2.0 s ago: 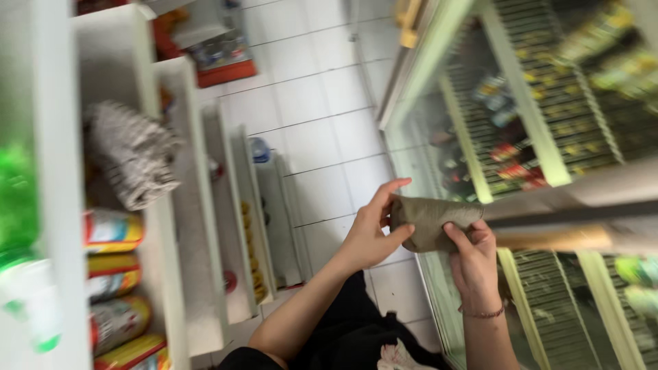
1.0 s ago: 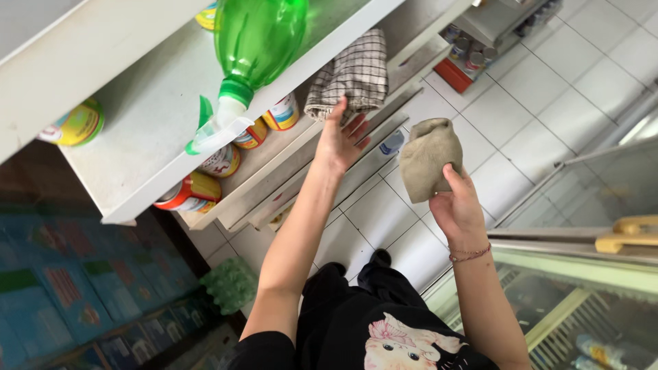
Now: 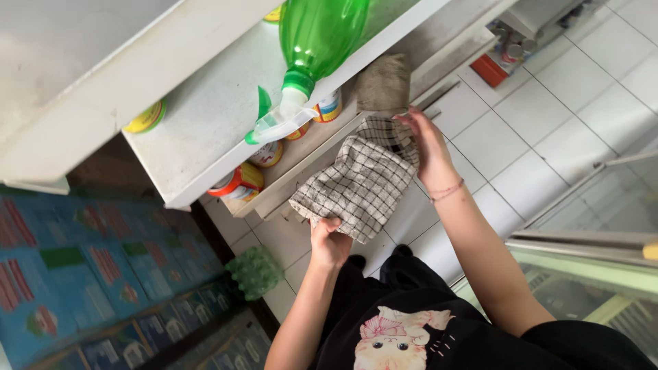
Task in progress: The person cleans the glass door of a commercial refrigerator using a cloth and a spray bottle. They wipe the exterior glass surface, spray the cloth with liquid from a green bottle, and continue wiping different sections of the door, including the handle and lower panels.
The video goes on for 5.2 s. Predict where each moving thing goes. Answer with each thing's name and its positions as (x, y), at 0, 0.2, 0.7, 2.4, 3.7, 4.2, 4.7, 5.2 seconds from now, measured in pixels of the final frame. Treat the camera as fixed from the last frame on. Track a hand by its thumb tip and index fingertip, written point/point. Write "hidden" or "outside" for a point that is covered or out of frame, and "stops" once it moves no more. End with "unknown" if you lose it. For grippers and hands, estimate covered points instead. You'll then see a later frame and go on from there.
checkered cloth: (360, 180) (378, 186) (560, 284) hidden hidden hidden hidden hidden
left hand: (335, 225)/(332, 193) (349, 231)/(351, 200) (488, 280)/(510, 230) unknown
right hand: (413, 114)/(401, 110) (451, 161)/(412, 160) (525, 303)/(532, 277) unknown

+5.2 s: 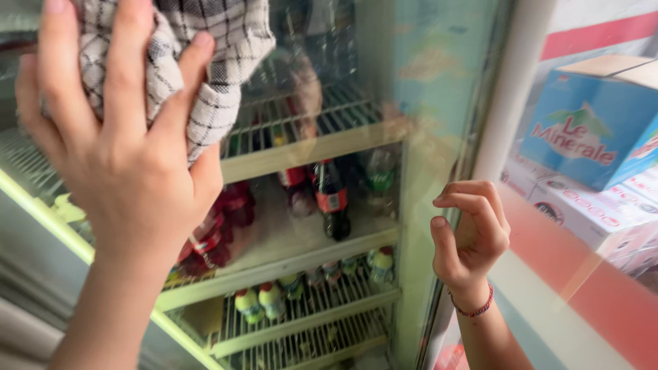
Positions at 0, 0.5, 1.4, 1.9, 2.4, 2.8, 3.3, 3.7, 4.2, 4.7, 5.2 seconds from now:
checkered cloth: (170, 67) (280, 264) (162, 235) (271, 365) (356, 264) (394, 263) (380, 345) (454, 227) (403, 355) (334, 324) (257, 330)
left hand: (228, 120)/(226, 60) (259, 281)/(282, 264) (165, 268)/(158, 251) outside (345, 291)/(358, 267) (396, 287)/(402, 271) (395, 362)/(405, 345) (464, 252)/(475, 234) (412, 367)/(420, 353) (333, 337)/(351, 325) (242, 346)/(250, 328)
right hand: (439, 215)/(442, 203) (337, 278)/(336, 267) (319, 332)/(321, 328) (346, 338)/(345, 331) (420, 326)/(420, 316) (466, 329)/(468, 321) (477, 340)/(478, 333) (482, 343)/(481, 338) (473, 354)/(471, 351) (403, 344)/(401, 342) (350, 361)/(348, 358)

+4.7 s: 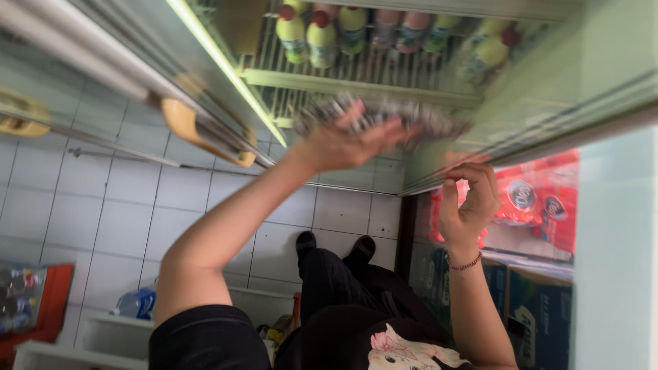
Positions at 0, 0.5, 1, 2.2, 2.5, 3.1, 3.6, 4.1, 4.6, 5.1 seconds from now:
checkered cloth: (378, 118) (281, 87) (273, 146) (298, 157) (291, 156) (358, 178) (308, 131) (345, 179) (404, 167) (360, 191)
left hand: (370, 132)/(400, 129) (261, 96)/(273, 82) (274, 156)/(290, 146) (299, 168)/(302, 159) (297, 161)/(290, 152) (348, 175)/(362, 176) (321, 147)/(314, 139) (341, 182)/(348, 179) (401, 171)/(417, 169) (358, 200)/(364, 195)
right hand: (453, 178)/(453, 176) (381, 165)/(380, 162) (350, 169)/(349, 165) (352, 178)/(350, 175) (355, 189)/(353, 187) (368, 206)/(367, 204) (382, 208)/(382, 207) (399, 216)/(399, 214) (399, 222)/(399, 221) (388, 233)/(388, 232)

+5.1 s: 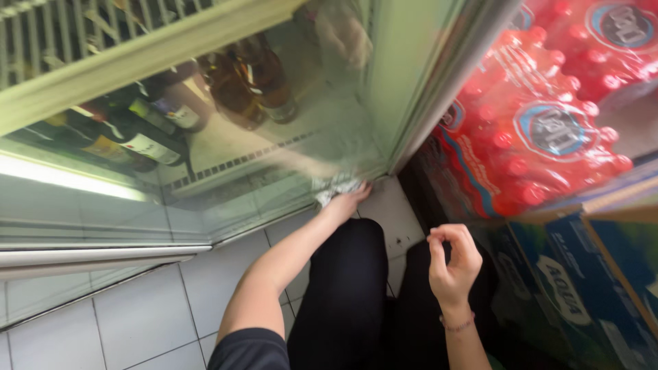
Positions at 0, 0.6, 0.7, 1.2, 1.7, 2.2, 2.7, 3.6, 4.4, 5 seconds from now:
checkered cloth: (341, 189) (286, 92) (316, 166) (194, 190) (207, 247) (144, 219) (240, 238) (337, 176) (404, 340) hidden
left hand: (346, 203)/(351, 191) (270, 153)/(265, 128) (302, 183)/(316, 167) (168, 210)/(171, 207) (217, 249)/(237, 236) (168, 222)/(141, 231) (244, 250)/(253, 237) (327, 211)/(338, 191) (386, 331)/(397, 298) unknown
right hand: (433, 234)/(432, 233) (368, 229)/(367, 227) (357, 231)/(355, 229) (296, 248)/(292, 246) (283, 251)/(279, 251) (283, 253)/(278, 252) (312, 261)/(307, 262) (356, 260)/(354, 257) (453, 305)/(449, 257) unknown

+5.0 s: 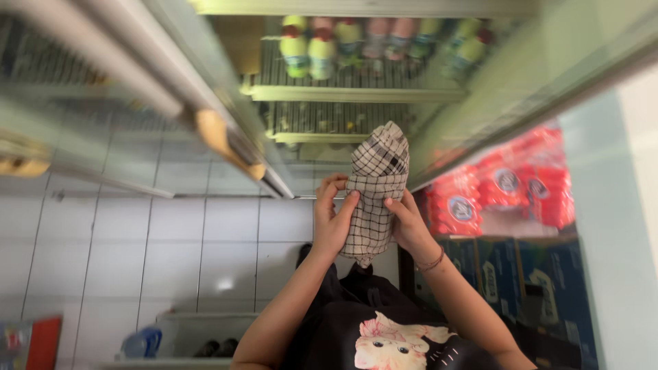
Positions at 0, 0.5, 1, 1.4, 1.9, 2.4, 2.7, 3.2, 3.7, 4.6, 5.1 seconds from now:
olive-grey cloth: hidden outside outside outside outside outside outside outside outside outside (23, 327)
checkered cloth: (374, 193) (167, 222) (16, 344) outside outside outside outside outside outside outside (8, 338)
green spray bottle: hidden hidden outside outside outside outside outside outside (79, 345) (73, 321) (118, 361)
left hand: (357, 194)/(355, 188) (140, 252)/(148, 243) outside outside outside outside outside outside outside outside outside
right hand: (388, 198)/(378, 181) (191, 240)/(175, 215) (40, 352)/(28, 337) outside outside outside outside outside outside outside outside/(23, 327)

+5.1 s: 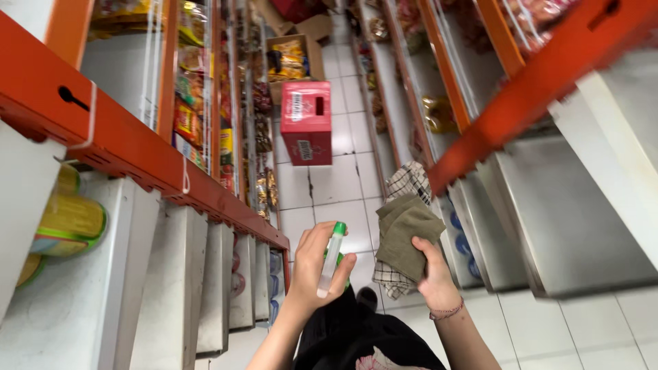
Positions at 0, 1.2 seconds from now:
olive-grey cloth: (407, 236) (385, 247)
checkered cloth: (405, 221) (378, 247)
green spray bottle: (334, 263) (328, 309)
left hand: (349, 256)/(341, 229) (331, 285)/(326, 267)
right hand: (414, 238)/(407, 221) (406, 262)/(388, 243)

